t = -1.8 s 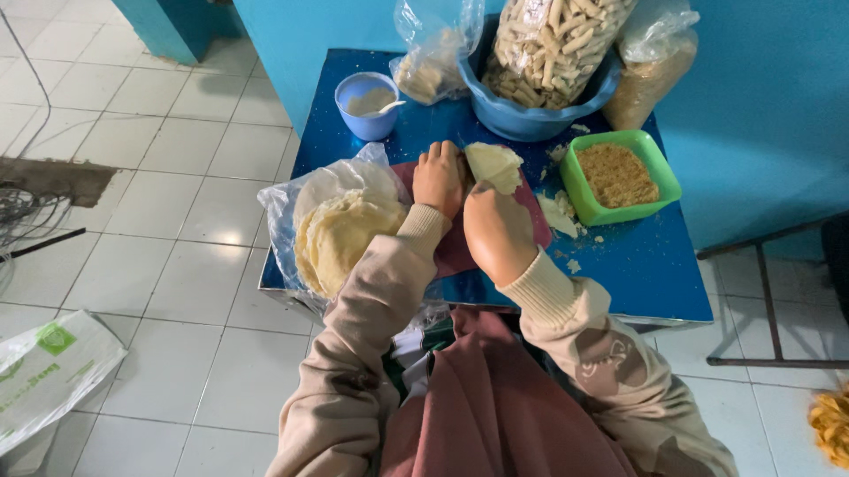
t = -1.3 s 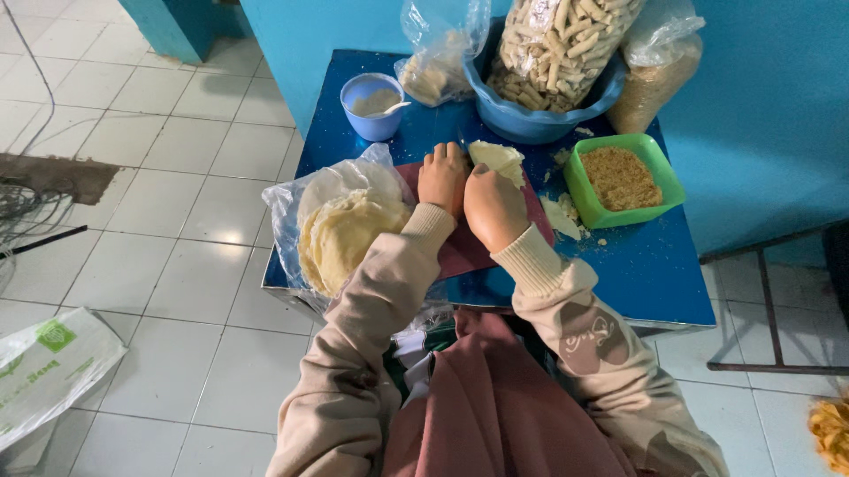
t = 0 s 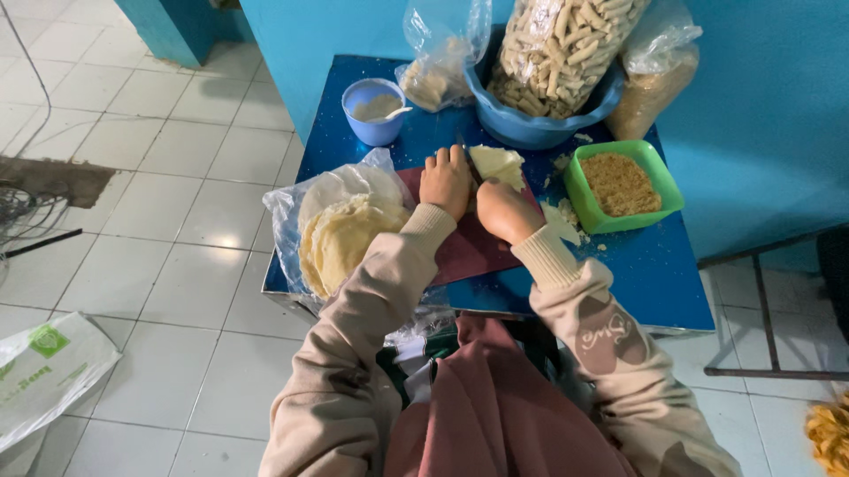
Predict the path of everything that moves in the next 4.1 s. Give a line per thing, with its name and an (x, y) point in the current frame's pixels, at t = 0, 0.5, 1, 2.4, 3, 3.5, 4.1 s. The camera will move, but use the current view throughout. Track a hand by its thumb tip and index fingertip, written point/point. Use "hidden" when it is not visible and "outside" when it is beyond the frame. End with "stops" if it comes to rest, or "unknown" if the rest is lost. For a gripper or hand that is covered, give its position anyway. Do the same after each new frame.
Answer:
knife with purple handle: (476, 180) (484, 209) (475, 191) (480, 202) (481, 209) (478, 204) (519, 272)
right hand: (496, 207)/(495, 214) (491, 236)/(502, 232) (482, 211)/(481, 211) (480, 216)/(485, 217) (486, 233)/(497, 244) (484, 216)/(487, 211) (538, 305)/(554, 317)

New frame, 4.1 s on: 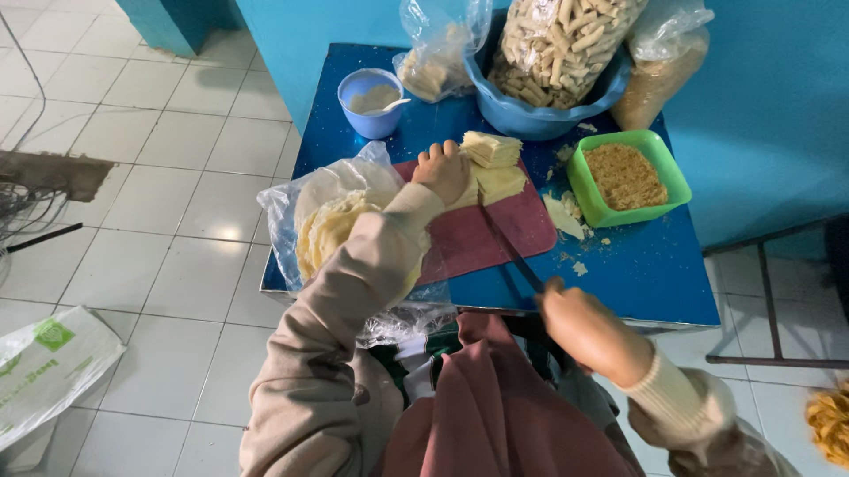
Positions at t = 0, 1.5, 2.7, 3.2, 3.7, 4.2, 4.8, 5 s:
knife with purple handle: (521, 265) hidden hidden (563, 204) stops
bunch of cut wrapper pieces: (484, 174) (470, 179) (467, 178) (484, 34) outside (439, 15) (439, 55) (439, 55)
clear plastic bag of wrapper pieces: (442, 52) (442, 52) (442, 52) (442, 52) (442, 52) (432, 47) (451, 47) (460, 61)
left hand: (466, 159)/(452, 150) (456, 192)/(454, 166) (462, 207)/(454, 159) (471, 47)/(478, 44) outside outside (431, 18)/outside (435, 49)/(435, 19)
right hand: (540, 298)/(556, 310) (506, 154)/(499, 129) (492, 186)/(481, 157) (530, 34)/(511, 24) outside (446, 18)/(434, 25) (449, 93)/(455, 80) (461, 70)/(463, 75)

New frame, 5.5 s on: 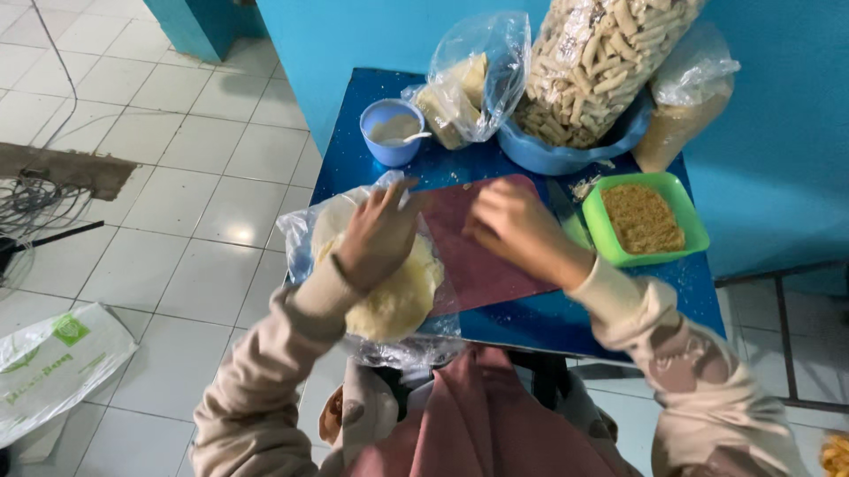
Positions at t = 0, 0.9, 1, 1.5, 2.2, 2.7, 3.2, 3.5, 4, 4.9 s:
stack of round yellowish wrappers: (393, 289) (415, 267) (427, 254) (479, 247) (461, 242) stops
left hand: (416, 222)/(426, 195) (407, 269)/(392, 212) (418, 249)/(404, 206) (450, 253)/(468, 234) (463, 272)/(462, 245) (453, 267)/(460, 245) (441, 261)/(452, 240) (455, 271)/(453, 237) (451, 275)/(451, 237) (464, 277)/(445, 236)
right hand: (468, 233)/(477, 224) (452, 304)/(444, 234) (459, 275)/(451, 225) (495, 219)/(504, 190) (487, 260)/(484, 250) (477, 286)/(476, 266) (495, 296)/(493, 276) (492, 274)/(492, 268) (479, 290)/(474, 269) (482, 270)/(487, 256)

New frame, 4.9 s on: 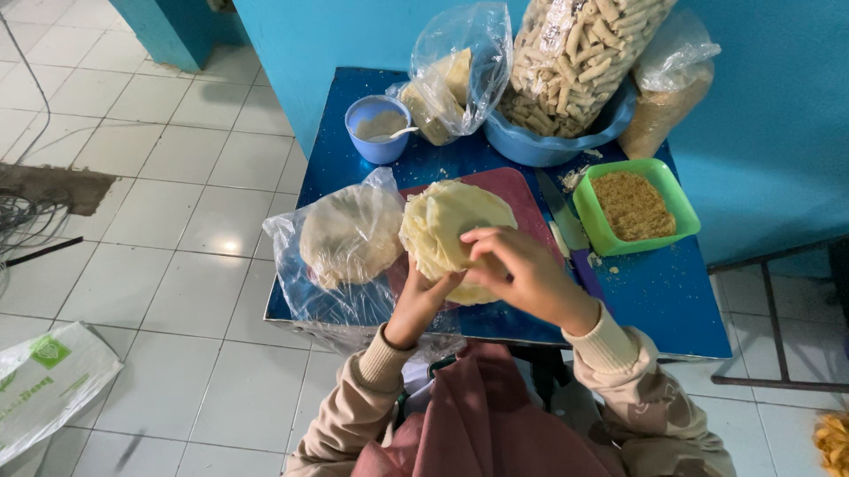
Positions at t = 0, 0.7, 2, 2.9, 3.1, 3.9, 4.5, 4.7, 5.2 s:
stack of round yellowish wrappers: (456, 240) (457, 240) (426, 236) (374, 226) (393, 226) (442, 245) (408, 252) (406, 255) (395, 251)
single thin round wrapper: hidden (458, 234) (608, 152) (490, 219) (492, 220) (488, 215) (482, 208) stops
single thin round wrapper: hidden hidden hidden hidden hidden (461, 224) (509, 198) (512, 197) (514, 238)
left hand: (457, 276)/(437, 234) (451, 269)/(438, 235) (399, 262)/(406, 249) (381, 271)/(369, 244) (399, 272)/(386, 245) (420, 265)/(420, 245) (374, 260)/(351, 237) (377, 260)/(347, 238) (413, 263)/(410, 230)
right hand: (476, 266)/(481, 251) (469, 242)/(458, 231) (622, 107)/(622, 118) (471, 263)/(476, 252) (473, 263)/(480, 253) (479, 218)/(478, 217) (547, 156)/(541, 156) (561, 146)/(554, 144) (516, 183)/(509, 187)

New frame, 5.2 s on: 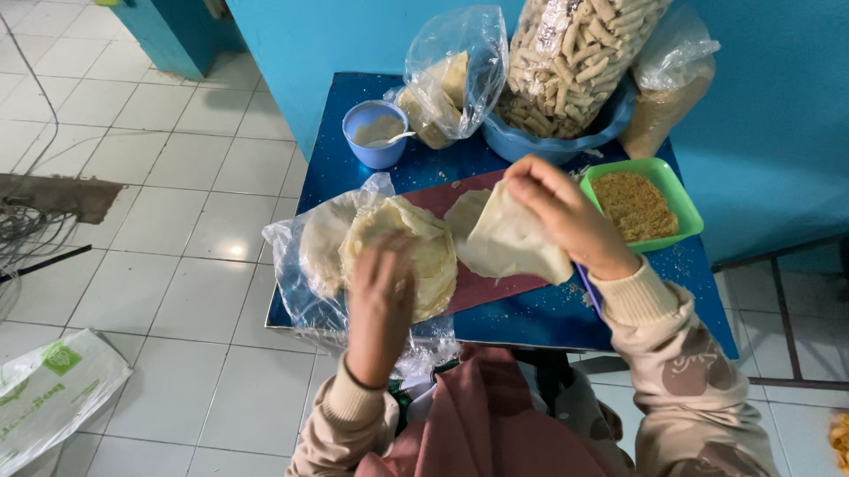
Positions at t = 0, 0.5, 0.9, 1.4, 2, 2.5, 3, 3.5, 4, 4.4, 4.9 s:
single thin round wrapper: (515, 240) (503, 273) (495, 273) (505, 278) stops
left hand: (413, 267)/(410, 234) (468, 260)/(456, 242) (465, 256)/(459, 245) (460, 262)/(464, 258) (458, 262)/(450, 256) (470, 267)/(457, 254) (458, 263)/(448, 256) (473, 265)/(448, 241) (465, 262)/(454, 251) (470, 267)/(465, 264) (472, 270)/(468, 269)
right hand: (515, 185)/(509, 189) (481, 233)/(480, 231) (479, 246)/(481, 234) (486, 251)/(487, 241) (484, 270)/(487, 252) (486, 257)/(481, 242) (491, 262)/(488, 232) (485, 264)/(476, 256) (492, 258)/(485, 248) (493, 265)/(486, 255) (493, 267)/(485, 253)

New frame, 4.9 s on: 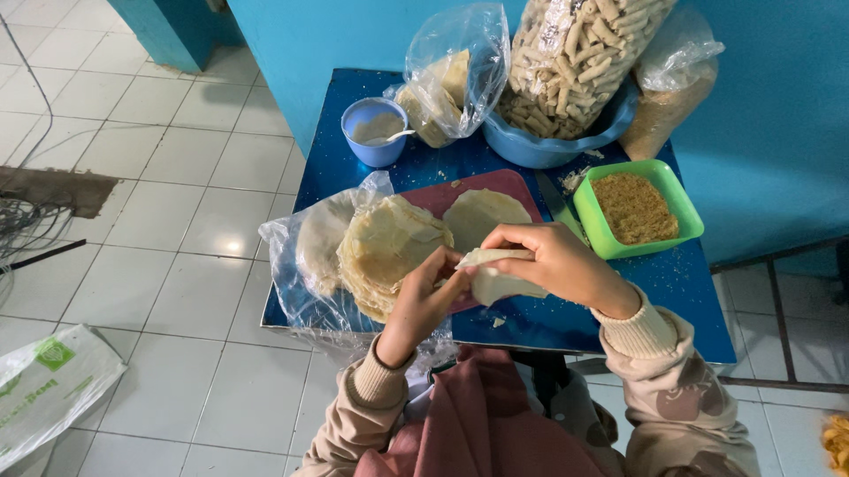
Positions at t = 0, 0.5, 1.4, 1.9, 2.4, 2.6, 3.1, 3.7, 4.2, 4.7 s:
single thin round wrapper: (501, 277) (500, 277) (508, 289) (514, 275) (505, 233) (501, 182) (492, 224) (491, 233) (490, 231) (497, 228)
left hand: (470, 270)/(466, 269) (458, 275)/(450, 268) (474, 283)/(477, 269) (458, 273)/(466, 281) (468, 221)/(465, 214) (470, 179)/(465, 172) (464, 250)/(467, 242) (461, 260)/(457, 249) (478, 276)/(488, 265) (473, 271)/(480, 260)
right hand: (492, 267)/(484, 254) (489, 274)/(489, 259) (503, 274)/(491, 261) (509, 268)/(494, 243) (524, 218)/(517, 212) (528, 183)/(534, 170) (526, 257)/(526, 247) (524, 216)/(519, 207) (507, 211)/(513, 194) (516, 207)/(526, 184)

